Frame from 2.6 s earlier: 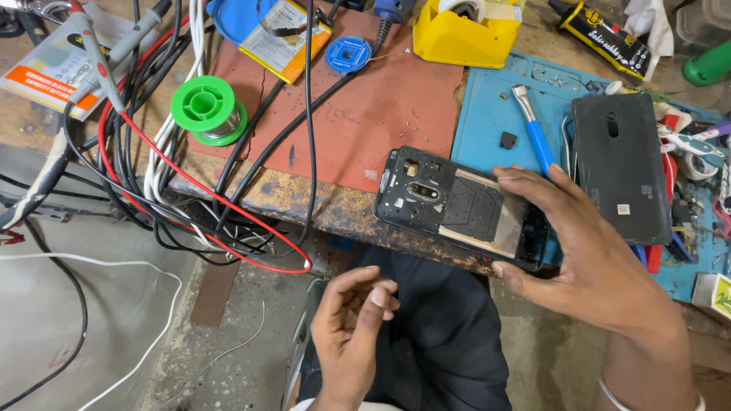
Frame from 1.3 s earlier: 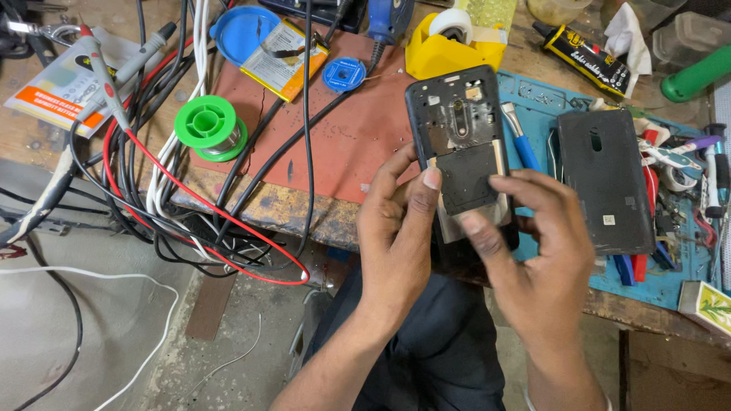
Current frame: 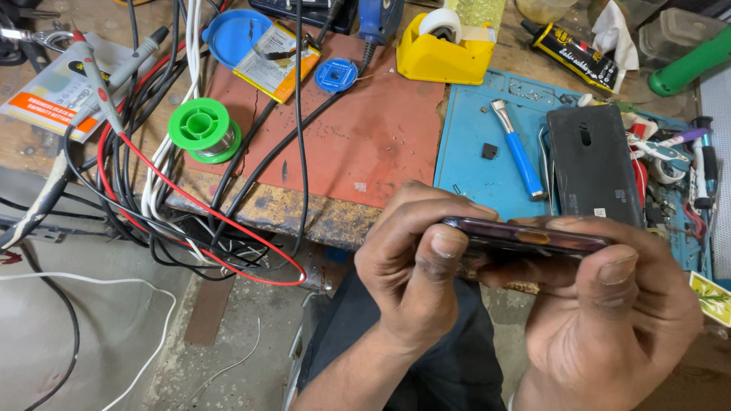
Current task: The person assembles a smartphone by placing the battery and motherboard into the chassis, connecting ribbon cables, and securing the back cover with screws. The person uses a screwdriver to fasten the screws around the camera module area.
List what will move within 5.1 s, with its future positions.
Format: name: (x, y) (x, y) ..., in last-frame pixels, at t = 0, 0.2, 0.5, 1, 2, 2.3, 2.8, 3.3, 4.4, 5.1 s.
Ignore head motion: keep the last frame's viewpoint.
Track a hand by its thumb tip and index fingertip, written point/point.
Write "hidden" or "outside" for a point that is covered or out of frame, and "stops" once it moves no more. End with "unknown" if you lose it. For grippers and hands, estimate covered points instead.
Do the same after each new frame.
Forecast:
black smartphone with exposed internals: (525, 242) (444, 218) (449, 231) (448, 246) (429, 232) (425, 248) (487, 276) (481, 251) (486, 259) (480, 243)
left hand: (449, 234)/(472, 220) (353, 211)/(400, 194) (394, 250)/(372, 167) (403, 259)/(397, 243) (418, 254)/(372, 243) (405, 273)/(360, 248) (420, 257)/(390, 225) (487, 336)/(488, 294) (435, 315)/(448, 298) (391, 272)/(399, 246)
right hand: (619, 261)/(563, 241) (524, 253)/(497, 229) (499, 256)/(503, 227) (469, 270)/(475, 232) (493, 259)/(505, 225) (508, 286)/(512, 268) (606, 341)/(581, 291) (526, 317)/(537, 298) (534, 331)/(524, 307) (467, 274)/(473, 246)

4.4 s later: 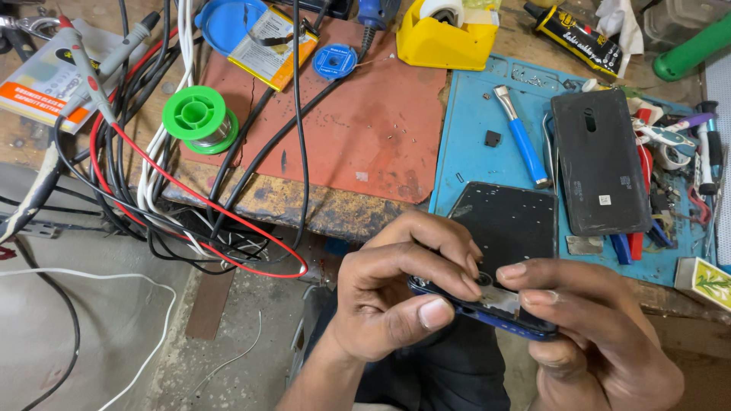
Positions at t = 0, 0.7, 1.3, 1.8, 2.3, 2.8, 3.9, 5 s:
black smartphone with exposed internals: (497, 257) (489, 240) (442, 241) (445, 241) (440, 230) (440, 232) (394, 276) (455, 307)
left hand: (446, 315)/(458, 297) (399, 270)/(406, 244) (393, 267)/(387, 249) (413, 267)/(409, 241) (462, 265)/(465, 243) (463, 266)/(461, 245) (386, 281)/(398, 224) (432, 332)/(449, 288)
right hand: (548, 329)/(535, 304) (475, 270)/(482, 242) (488, 268)/(504, 232) (506, 263)/(515, 245) (481, 269)/(488, 245) (495, 264)/(507, 245) (432, 370)/(432, 332) (503, 308)/(517, 246)

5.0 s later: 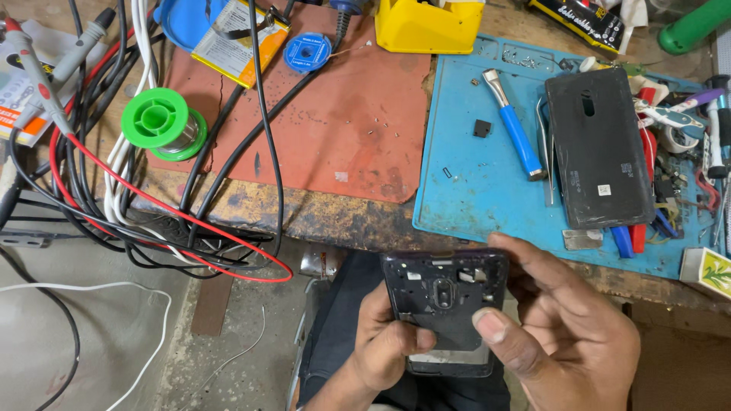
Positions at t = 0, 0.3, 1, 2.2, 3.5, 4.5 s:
black smartphone with exposed internals: (443, 311) (453, 311) (418, 287) (415, 273) (407, 296) (406, 321)
small black square cover piece: (482, 129) (482, 129) (482, 129) (444, 201) hidden hidden
left hand: (422, 335)/(440, 289) (433, 344)/(449, 284) (403, 312)/(410, 253) (402, 278)/(410, 237) (400, 272)/(406, 254) (406, 291)/(404, 290)
right hand: (491, 313)/(506, 246) (489, 307)/(496, 263) (536, 206)/(563, 178) (459, 213)/(459, 192) (443, 257)/(431, 220) (430, 298)/(442, 244)

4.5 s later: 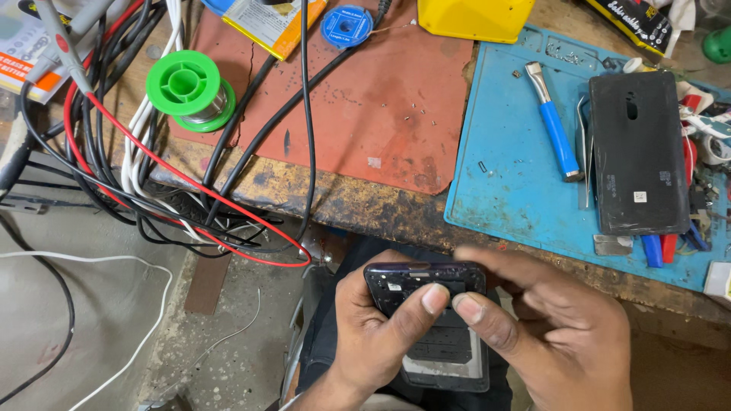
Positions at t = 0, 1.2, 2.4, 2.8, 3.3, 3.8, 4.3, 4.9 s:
black smartphone with exposed internals: (434, 323) (434, 320) (465, 230) (482, 219) (485, 218) (492, 220) stops
left hand: (436, 292)/(430, 289) (443, 286)/(436, 284) (436, 245)/(360, 170) (465, 259)/(412, 175) (467, 261)/(417, 180) (475, 272)/(432, 176) (461, 272)/(434, 175) (465, 272)/(437, 176)
right hand: (465, 302)/(481, 246) (482, 285)/(506, 237) (493, 289)/(509, 223) (511, 272)/(544, 219) (729, 242)/(722, 236) (654, 272)/(671, 262) (631, 251)/(646, 246) (628, 231)/(660, 219)

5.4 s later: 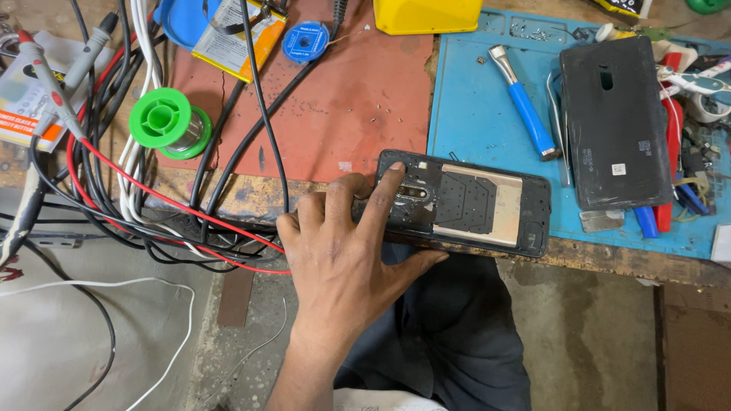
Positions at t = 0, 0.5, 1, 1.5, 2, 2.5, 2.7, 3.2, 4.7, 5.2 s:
black phone back cover: (614, 123) (614, 119) (647, 121) (699, 124) stops
green precision screwdriver: hidden hidden (639, 111) (639, 111) (650, 101) (635, 111) (628, 115) (608, 128) (473, 120) (467, 120)
left hand: (438, 260)/(393, 169) (440, 257)/(394, 167) (441, 256)/(395, 167) (449, 260)/(392, 170) (448, 254)/(391, 168) (449, 255)/(393, 168) (447, 259)/(381, 163) (444, 261)/(385, 167) (435, 257)/(372, 163) (433, 256)/(375, 167)
right hand: (613, 169)/(659, 139) (603, 159)/(661, 119) (631, 144)/(671, 125) (638, 142)/(661, 131) (659, 129)/(676, 96) (683, 139)/(699, 111) (701, 143)/(724, 115) (559, 156)/(700, 128) (430, 132)/(545, 56) (429, 138)/(538, 72)

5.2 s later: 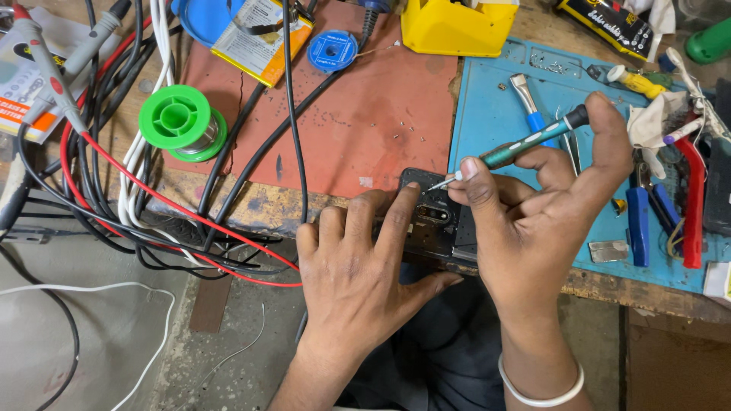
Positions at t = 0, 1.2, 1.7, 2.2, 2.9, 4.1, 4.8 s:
black smartphone with exposed internals: (463, 225) (468, 222) (462, 220) (458, 220) (461, 220) (471, 202) (470, 199)
green precision screwdriver: (511, 148) (462, 163) (449, 159) (463, 159) (515, 110) (544, 170) (529, 166)
left hand: (455, 280)/(408, 185) (454, 278)/(403, 183) (426, 268)/(412, 185) (424, 275)/(414, 189) (424, 277)/(403, 185) (483, 280)/(460, 256) (496, 258)/(483, 268)
right hand: (470, 162)/(593, 112) (442, 189)/(513, 128) (428, 188)/(487, 115) (440, 186)/(515, 103) (486, 137)/(594, 86) (521, 184)/(631, 122) (497, 182)/(604, 130)

